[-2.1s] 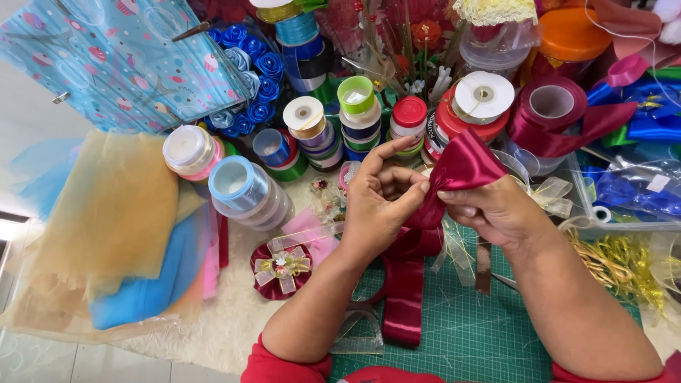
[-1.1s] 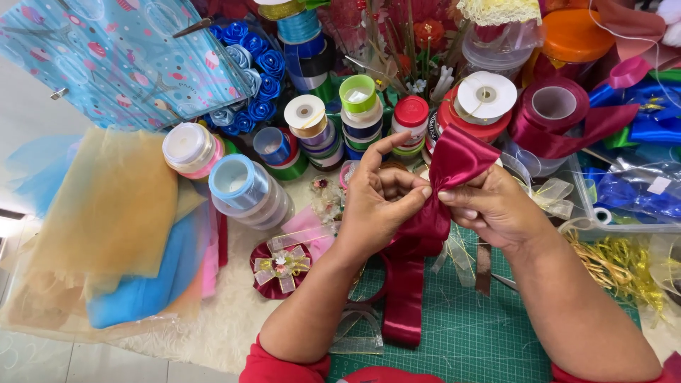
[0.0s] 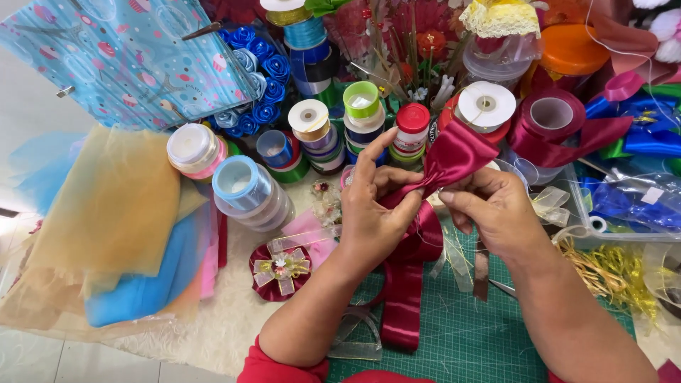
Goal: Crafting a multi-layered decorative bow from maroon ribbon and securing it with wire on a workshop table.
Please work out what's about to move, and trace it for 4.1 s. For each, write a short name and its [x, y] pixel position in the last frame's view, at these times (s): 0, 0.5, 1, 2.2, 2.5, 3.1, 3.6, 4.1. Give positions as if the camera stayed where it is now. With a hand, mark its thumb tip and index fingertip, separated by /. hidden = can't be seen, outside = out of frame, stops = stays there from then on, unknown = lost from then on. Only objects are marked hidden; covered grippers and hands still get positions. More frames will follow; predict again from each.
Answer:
maroon satin ribbon bow: [432, 183] [438, 188] [420, 199] [428, 219] [429, 218] [431, 211] [456, 215] [463, 237]
needle with white thread: [439, 193] [441, 209] [443, 233] [426, 228] [431, 220] [440, 208] [446, 199] [462, 212]
left hand: [418, 191]/[391, 130] [425, 195]/[411, 138] [409, 203]/[400, 137] [416, 227]/[430, 164] [418, 230]/[432, 168] [422, 216]/[437, 165] [446, 209]/[453, 216] [454, 228]/[446, 232]
right hand: [441, 197]/[443, 192] [443, 193]/[445, 190] [458, 215]/[482, 137] [431, 224]/[433, 219] [430, 223]/[435, 218] [431, 218]/[434, 206] [458, 199]/[448, 195] [467, 193]/[463, 199]

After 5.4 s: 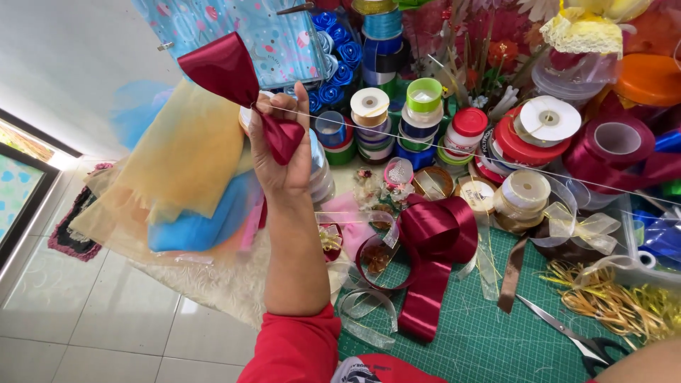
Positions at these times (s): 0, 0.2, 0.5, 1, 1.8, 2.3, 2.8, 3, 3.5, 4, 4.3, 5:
maroon satin ribbon bow: [253, 105] [356, 121] [472, 190] [484, 189] [484, 195] [480, 199] [479, 194] [479, 192] [470, 177] [466, 177] [478, 218] [463, 175]
needle with white thread: hidden hidden hidden hidden hidden hidden hidden hidden [470, 191] [467, 192] [484, 217] [464, 190]
left hand: [257, 118]/[261, 108] [348, 132]/[318, 118] [468, 190]/[433, 171] [481, 187]/[463, 192] [479, 197]/[479, 180] [476, 210]/[468, 162] [472, 202]/[466, 161] [475, 198]/[468, 154] [474, 183]/[470, 161] [465, 182]/[463, 173] [464, 219]/[469, 217] [459, 183]/[461, 176]

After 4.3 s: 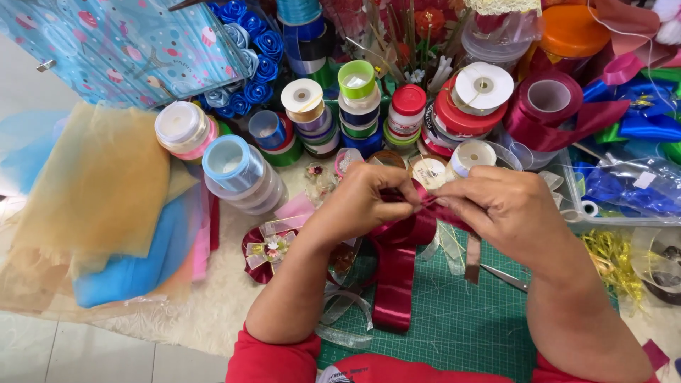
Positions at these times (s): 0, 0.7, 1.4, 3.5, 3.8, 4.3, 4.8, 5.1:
maroon satin ribbon bow: [426, 201] [405, 157] [413, 165] [189, 106] [212, 104] [232, 100] [338, 140] [448, 214]
needle with white thread: [432, 199] [408, 174] [421, 178] hidden hidden hidden [481, 268] [486, 245]
left hand: [413, 203]/[418, 202] [402, 167]/[403, 159] [416, 180]/[410, 172] [190, 113]/[171, 105] [213, 108]/[194, 99] [230, 107]/[213, 95] [330, 147]/[287, 118] [448, 220]/[422, 173]
right hand: [443, 197]/[435, 194] [412, 185]/[408, 187] [420, 188]/[413, 185] unknown

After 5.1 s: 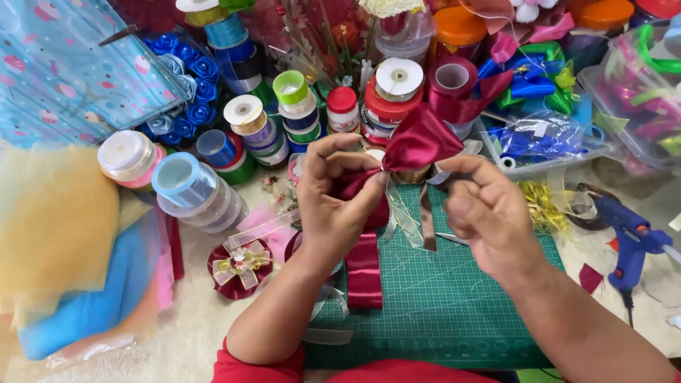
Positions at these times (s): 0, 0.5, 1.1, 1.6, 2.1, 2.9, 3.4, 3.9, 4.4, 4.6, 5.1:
maroon satin ribbon bow: [384, 167] [404, 188] [379, 155] [381, 159] [389, 163] [393, 166] stops
needle with white thread: [426, 194] [407, 188] [387, 181] [384, 178] [391, 174] stops
left hand: [386, 173]/[354, 136] [402, 194]/[382, 134] [379, 159]/[347, 114] [376, 161]/[340, 114] [387, 165]/[352, 114] [392, 170]/[354, 112] stops
right hand: [460, 192]/[456, 170] [403, 181]/[411, 178] [408, 180]/[404, 175] [397, 187]/[391, 176] [398, 184]/[394, 175] [399, 180]/[396, 174] [403, 179]/[398, 170] [404, 180]/[401, 170] [402, 181]/[400, 175] stops

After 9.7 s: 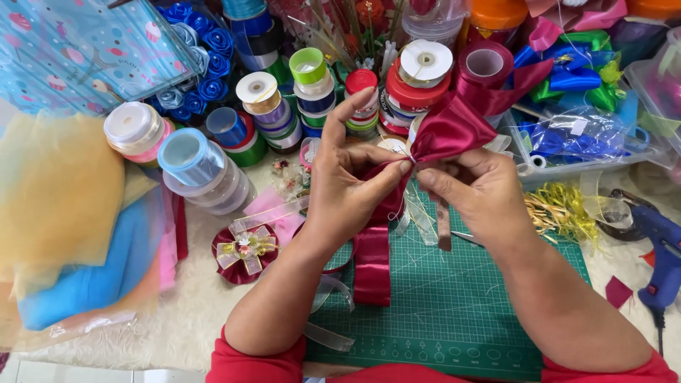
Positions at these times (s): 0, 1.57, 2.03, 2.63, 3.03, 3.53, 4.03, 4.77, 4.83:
maroon satin ribbon bow: [413, 161] [312, 105] [347, 116] [416, 161] [420, 163] [421, 162] [427, 166] [441, 169] [433, 164]
needle with white thread: [413, 167] hidden hidden [417, 168] [421, 169] [422, 169] [427, 171] [445, 172] [473, 169]
left hand: [409, 163]/[371, 92] [305, 108]/[288, 65] [345, 117]/[277, 53] [414, 164]/[363, 87] [418, 166]/[369, 91] [421, 167]/[372, 95] [424, 172]/[381, 103] [432, 173]/[427, 144] [427, 167]/[419, 137]

